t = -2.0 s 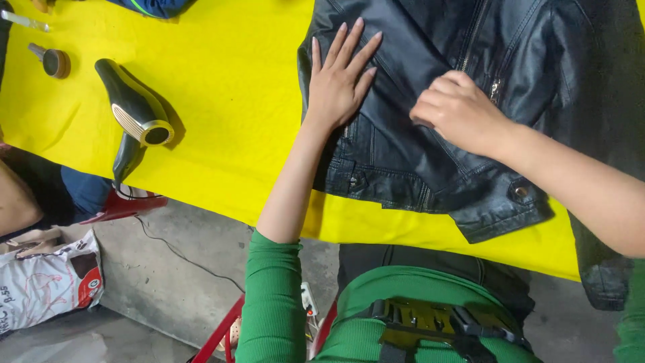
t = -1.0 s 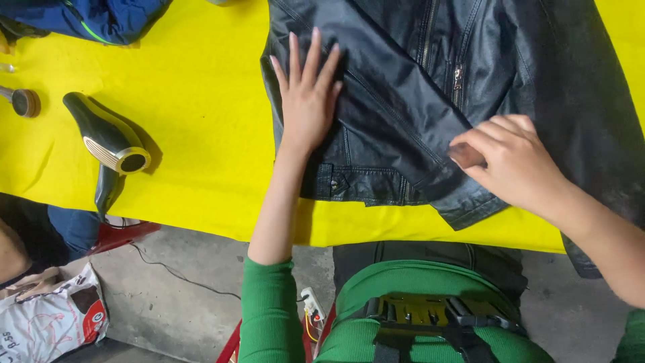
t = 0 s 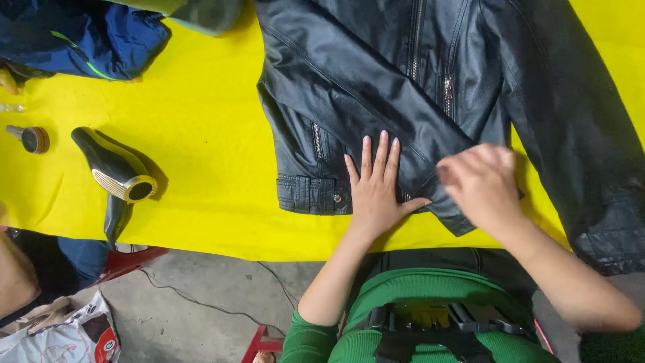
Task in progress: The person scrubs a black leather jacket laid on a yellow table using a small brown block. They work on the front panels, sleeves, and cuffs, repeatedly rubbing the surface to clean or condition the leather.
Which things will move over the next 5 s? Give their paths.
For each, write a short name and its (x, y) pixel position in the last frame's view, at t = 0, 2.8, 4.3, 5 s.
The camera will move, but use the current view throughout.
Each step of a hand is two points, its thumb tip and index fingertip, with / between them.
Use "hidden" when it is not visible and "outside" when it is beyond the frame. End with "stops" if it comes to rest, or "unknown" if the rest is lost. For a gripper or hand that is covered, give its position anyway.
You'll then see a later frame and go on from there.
small brown sponge block: (447, 175) (507, 21) (309, 44) (350, 88)
left hand: (427, 201)/(398, 139) (294, 95)/(267, 82) (316, 112)/(272, 85) (318, 113)/(275, 84)
right hand: (450, 182)/(445, 165) (466, 65)/(460, 32) (317, 52)/(312, 48) (358, 91)/(343, 85)

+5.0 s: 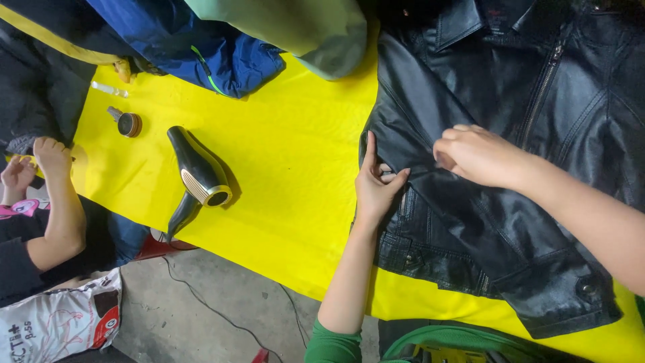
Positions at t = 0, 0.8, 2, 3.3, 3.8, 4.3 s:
small brown sponge block: (444, 160) (439, 125) (394, 93) outside outside outside
left hand: (405, 174)/(370, 138) (406, 170)/(367, 134) (408, 160)/(374, 130) (409, 160)/(379, 130) (406, 158)/(378, 130) (414, 159)/(380, 129)
right hand: (452, 166)/(438, 156) (442, 137)/(431, 132) (388, 94)/(391, 69) outside unknown

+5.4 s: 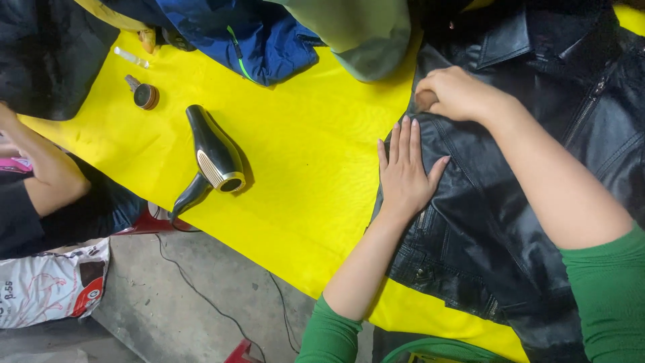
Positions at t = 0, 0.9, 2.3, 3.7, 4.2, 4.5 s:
small brown sponge block: (426, 99) (435, 101) (444, 135) outside (607, 332) (641, 362)
black leather jacket: (554, 176) (554, 176) (554, 176) (554, 176) (554, 176) (546, 194)
left hand: (446, 157)/(416, 122) (435, 155)/(416, 123) (430, 157)/(419, 124) (539, 328)/(548, 277) (472, 165)/(471, 132) (432, 111)/(407, 97)
right hand: (427, 103)/(419, 100) (432, 104)/(425, 101) (453, 139)/(440, 134) outside (594, 344)/(600, 319) outside/(632, 350)

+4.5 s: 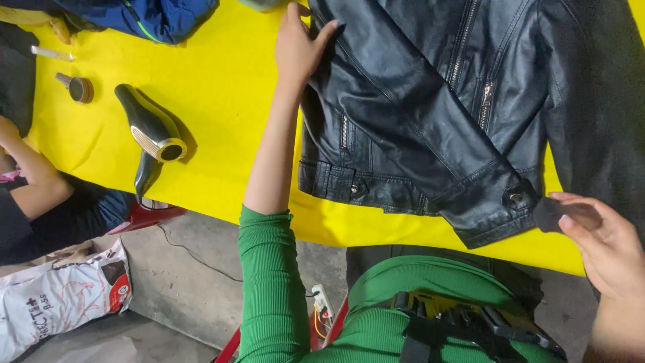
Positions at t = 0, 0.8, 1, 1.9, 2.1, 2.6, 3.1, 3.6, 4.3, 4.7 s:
small brown sponge block: (562, 215) (531, 215) (525, 214) (329, 74) (363, 115) (331, 65) (335, 71) (358, 115) (457, 143) (433, 200)
black leather jacket: (465, 79) (468, 78) (468, 78) (458, 73) (455, 68) (452, 67) (456, 69) (459, 72) (464, 78) (464, 78)
left hand: (334, 20)/(307, 13) (362, 37)/(350, 7) (390, 83)/(392, 38) (305, 72)/(292, 52) (302, 76)/(299, 56) (298, 67)/(293, 54) (292, 60)/(288, 60) (291, 61)/(289, 60) (274, 76)/(282, 45) (347, 53)/(354, 21)
right hand: (556, 222)/(555, 206) (516, 221)/(528, 209) (512, 222)/(525, 209) (328, 88)/(321, 71) (367, 127)/(362, 120) (333, 82)/(322, 65) (331, 95)/(323, 79) (361, 126)/(352, 122) (453, 168)/(438, 143) (430, 219)/(418, 202)

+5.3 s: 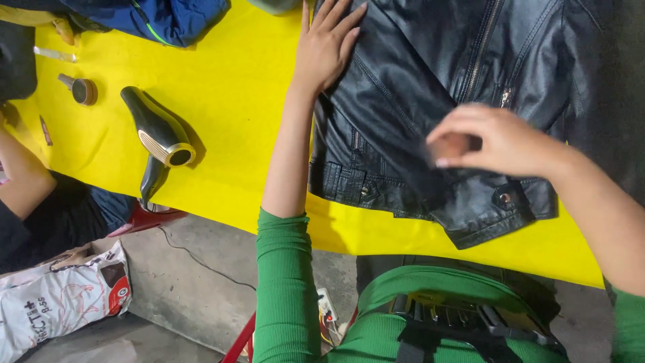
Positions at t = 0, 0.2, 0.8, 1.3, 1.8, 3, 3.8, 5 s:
small brown sponge block: (446, 149) (419, 35) (498, 168) (490, 237) (485, 232) (387, 97) (375, 56) (554, 211)
left hand: (358, 31)/(366, 7) (354, 29)/(366, 4) (351, 30)/(362, 6) (467, 181)/(489, 145) (393, 88)/(404, 48) (348, 38)/(352, 9) (352, 37)/(353, 4) (409, 115)/(401, 70)
right hand: (444, 168)/(429, 145) (405, 55)/(403, 31) (503, 178)/(498, 182) (482, 253)/(478, 238) (475, 249)/(477, 235) (384, 103)/(382, 102) (370, 67)/(367, 61) (537, 212)/(559, 197)

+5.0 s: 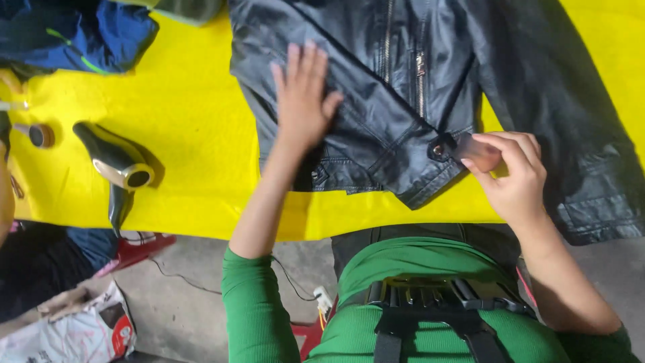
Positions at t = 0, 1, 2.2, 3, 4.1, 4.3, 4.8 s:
small brown sponge block: (477, 153) (404, 96) (383, 89) (404, 102) (475, 151) (474, 186) (460, 183)
right hand: (464, 157)/(477, 139) (390, 105)/(392, 81) (382, 98)/(377, 93) (410, 111)/(394, 106) (469, 168)/(461, 142) (470, 200)/(460, 178) (448, 194)/(447, 182)

